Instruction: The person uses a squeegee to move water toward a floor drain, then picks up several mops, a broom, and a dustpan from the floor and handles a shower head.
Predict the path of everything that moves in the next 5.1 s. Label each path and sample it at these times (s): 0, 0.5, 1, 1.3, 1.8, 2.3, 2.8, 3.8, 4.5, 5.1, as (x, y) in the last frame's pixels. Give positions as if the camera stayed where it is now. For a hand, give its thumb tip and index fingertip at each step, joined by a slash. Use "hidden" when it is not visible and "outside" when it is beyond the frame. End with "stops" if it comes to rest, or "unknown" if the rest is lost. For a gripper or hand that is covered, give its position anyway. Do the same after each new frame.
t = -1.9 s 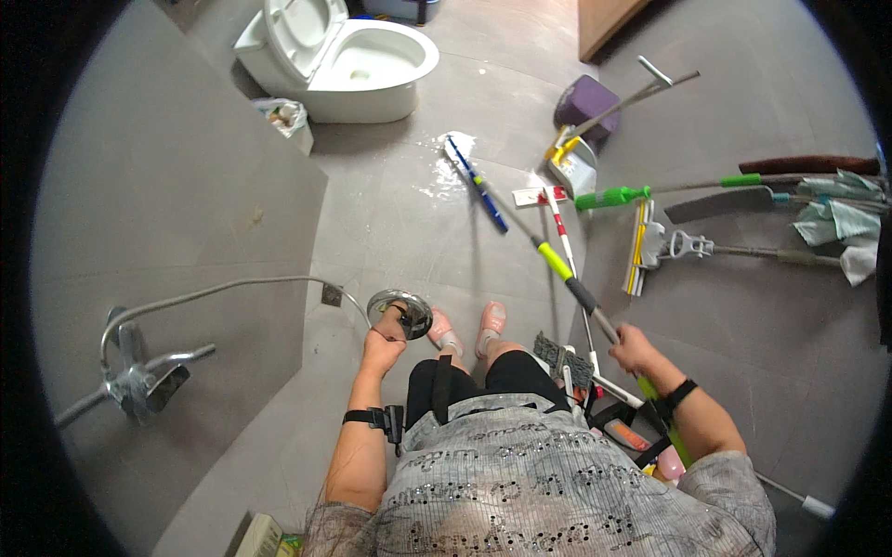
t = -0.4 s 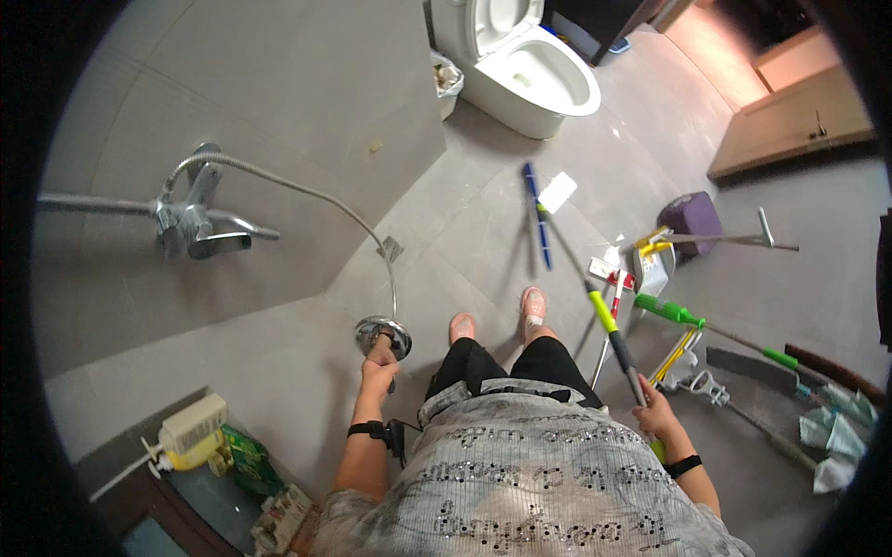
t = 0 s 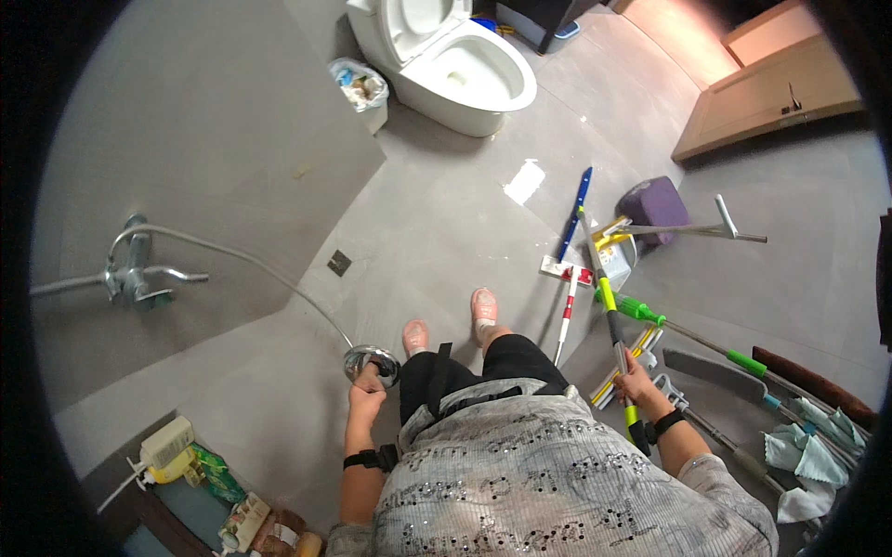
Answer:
long squeegee with blue blade and lime-green handle: (604, 285) (533, 308) (556, 298) (621, 277) (593, 284) (486, 226) (460, 135) (502, 108) (501, 106) (449, 150)
chrome handheld shower head: (371, 365) (394, 340) (390, 314) (416, 278) (387, 277) (371, 284) (363, 288) (424, 260) (564, 320) (639, 255)
left hand: (383, 393)/(380, 369) (408, 367)/(408, 345) (405, 343)/(407, 329) (419, 310)/(422, 299) (397, 298)/(395, 292) (379, 309)/(378, 297) (374, 311)/(369, 302) (454, 267)/(448, 267) (559, 276)/(560, 278) (616, 226)/(625, 234)
right hand: (616, 381)/(626, 350) (597, 388)/(587, 350) (626, 387)/(617, 353) (650, 376)/(652, 339) (608, 376)/(616, 338) (542, 309)/(537, 275) (519, 192)/(506, 163) (609, 111)/(571, 103) (587, 60)/(555, 66) (505, 73)/(484, 88)

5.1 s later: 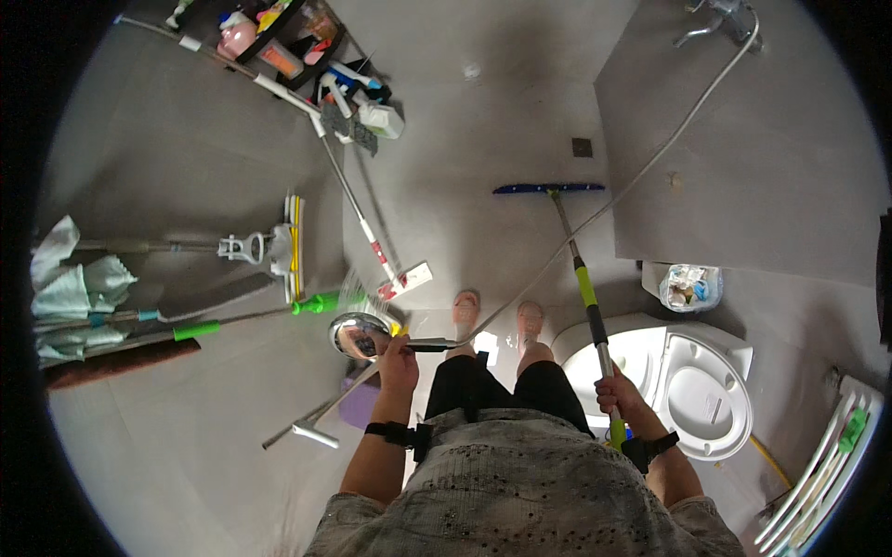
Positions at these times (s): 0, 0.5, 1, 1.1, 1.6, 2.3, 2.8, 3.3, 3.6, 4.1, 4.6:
long squeegee with blue blade and lime-green handle: (585, 284) (567, 296) (502, 266) (470, 259) (424, 219) (478, 145) (509, 133) (587, 157) (592, 175) (557, 234) (549, 237)
chrome handheld shower head: (362, 336) (382, 397) (379, 372) (369, 361) (339, 316) (376, 266) (422, 229) (456, 209) (448, 232) (413, 327) (428, 375)
left hand: (402, 341)/(389, 342) (428, 386)/(410, 386) (421, 361)/(404, 359) (410, 348)/(392, 345) (377, 303)/(363, 307) (422, 259)/(406, 255) (469, 237)/(459, 234) (495, 228)/(487, 226) (491, 245)/(480, 239) (455, 310)/(422, 310) (455, 347)/(428, 353)
right hand: (599, 385)/(602, 360) (637, 373)/(623, 342) (609, 313)/(580, 278) (567, 300)/(542, 268) (500, 257)/(493, 236) (548, 194)/(539, 171) (565, 181)/(558, 167) (633, 222)/(628, 211) (653, 257)/(644, 231) (661, 253)/(633, 233) (670, 213)/(633, 198)

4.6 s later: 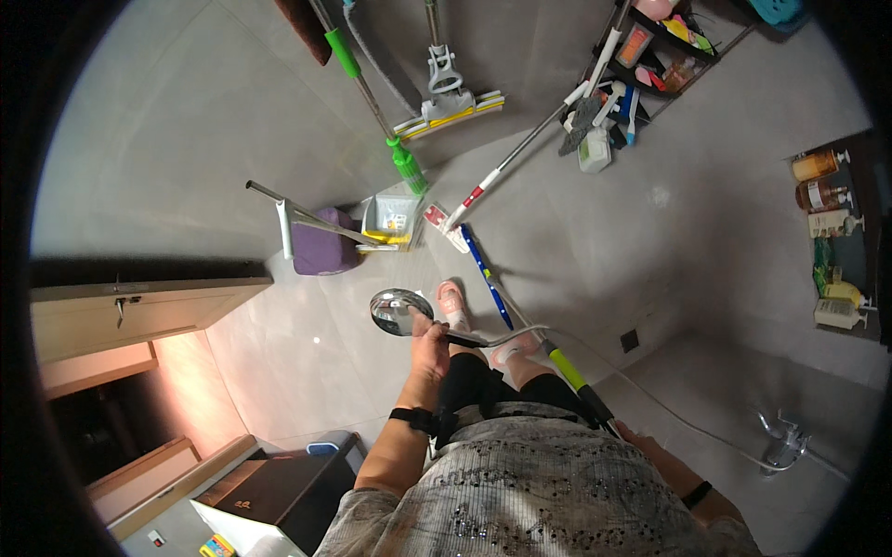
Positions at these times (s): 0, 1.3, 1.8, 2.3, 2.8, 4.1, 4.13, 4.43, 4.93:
long squeegee with blue blade and lime-green handle: (564, 366) (511, 281) (524, 274) (533, 351) (530, 221) (591, 379) (593, 381) (580, 385) (560, 313)
chrome handheld shower head: (403, 313) (371, 245) (384, 235) (406, 233) (389, 227) (452, 280) (453, 280) (423, 265) (434, 248)
left hand: (443, 330)/(421, 302) (402, 266)/(395, 243) (415, 260)/(411, 248) (433, 263)/(424, 256) (428, 249)/(424, 239) (475, 321)/(474, 307) (475, 320)/(473, 309) (451, 304)/(446, 269) (454, 294)/(449, 276)
right hand: (621, 456)/(621, 422) (539, 391)/(553, 352) (572, 389)/(576, 343) (550, 467)/(563, 426) (537, 310)/(543, 295) (571, 453)/(575, 441) (570, 454)/(576, 441) (548, 469)/(560, 450) (531, 388)/(541, 371)

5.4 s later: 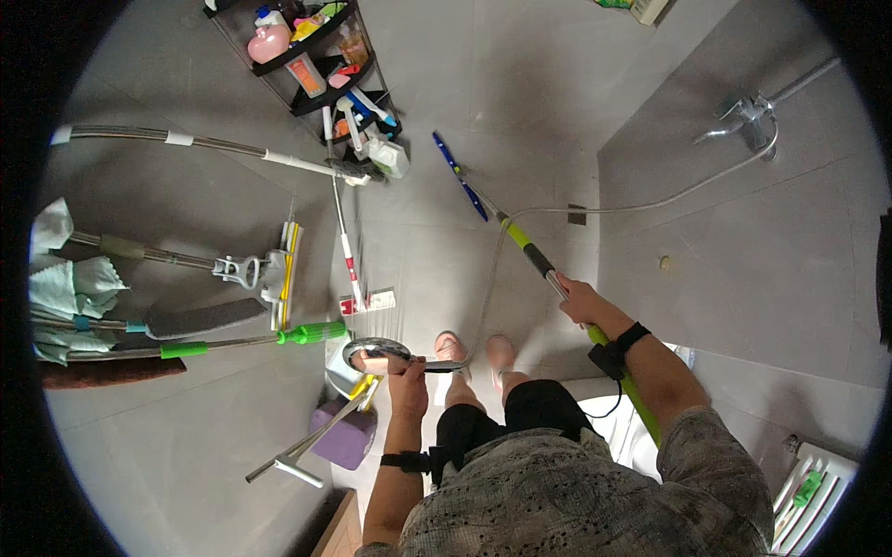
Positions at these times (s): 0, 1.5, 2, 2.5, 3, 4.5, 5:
long squeegee with blue blade and lime-green handle: (519, 235) (538, 321) (531, 346) (527, 384) (522, 416) (501, 391) (501, 377)
chrome handheld shower head: (378, 356) (397, 347) (520, 396) (568, 403) (563, 411) (556, 395) (587, 391)
gray and yellow dustpan and broom set: (354, 382) (354, 382) (354, 382) (354, 382) (354, 382) (434, 376) (424, 346)
left hand: (419, 366)/(406, 361) (420, 371)/(410, 363) (512, 420)/(499, 412) (568, 442)/(552, 434) (515, 419)/(524, 413) (399, 505)/(393, 492) (357, 453)/(353, 434)
right hand: (561, 304)/(554, 273) (554, 412)/(564, 386) (532, 429)/(550, 392) (529, 446)/(534, 423) (534, 466)/(531, 455) (530, 451)/(527, 440) (539, 439)/(530, 425)

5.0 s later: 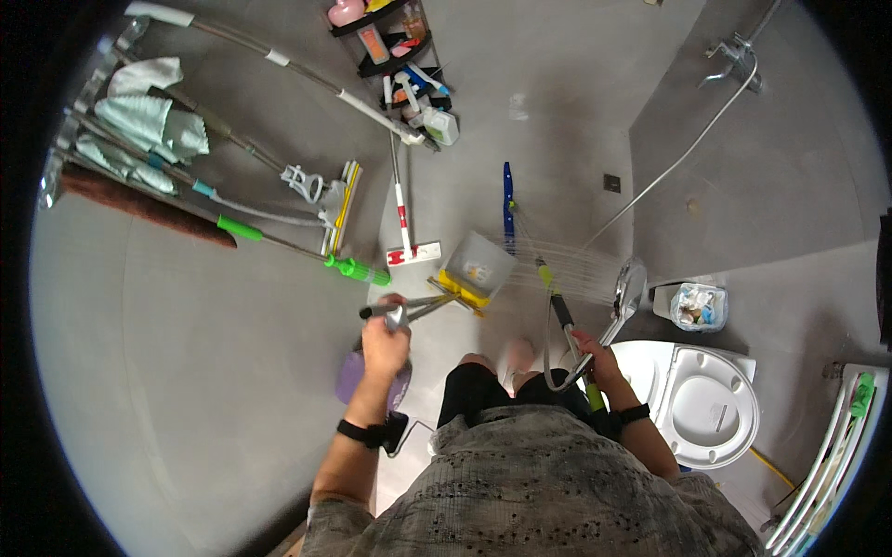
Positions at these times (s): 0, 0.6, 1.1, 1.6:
long squeegee with blue blade and lime-green handle: (546, 277) (523, 255) (517, 235) (518, 236)
chrome handheld shower head: (629, 292) (604, 302) (608, 328) (614, 330)
gray and yellow dustpan and broom set: (470, 278) (444, 224) (459, 186) (452, 188)
left hand: (399, 327)/(399, 304) (475, 152)/(481, 139) (496, 136)/(510, 128) (409, 108)/(413, 99)
right hand: (584, 344)/(574, 334) (544, 337)/(536, 336) (535, 319)/(530, 320) (539, 318)/(538, 313)

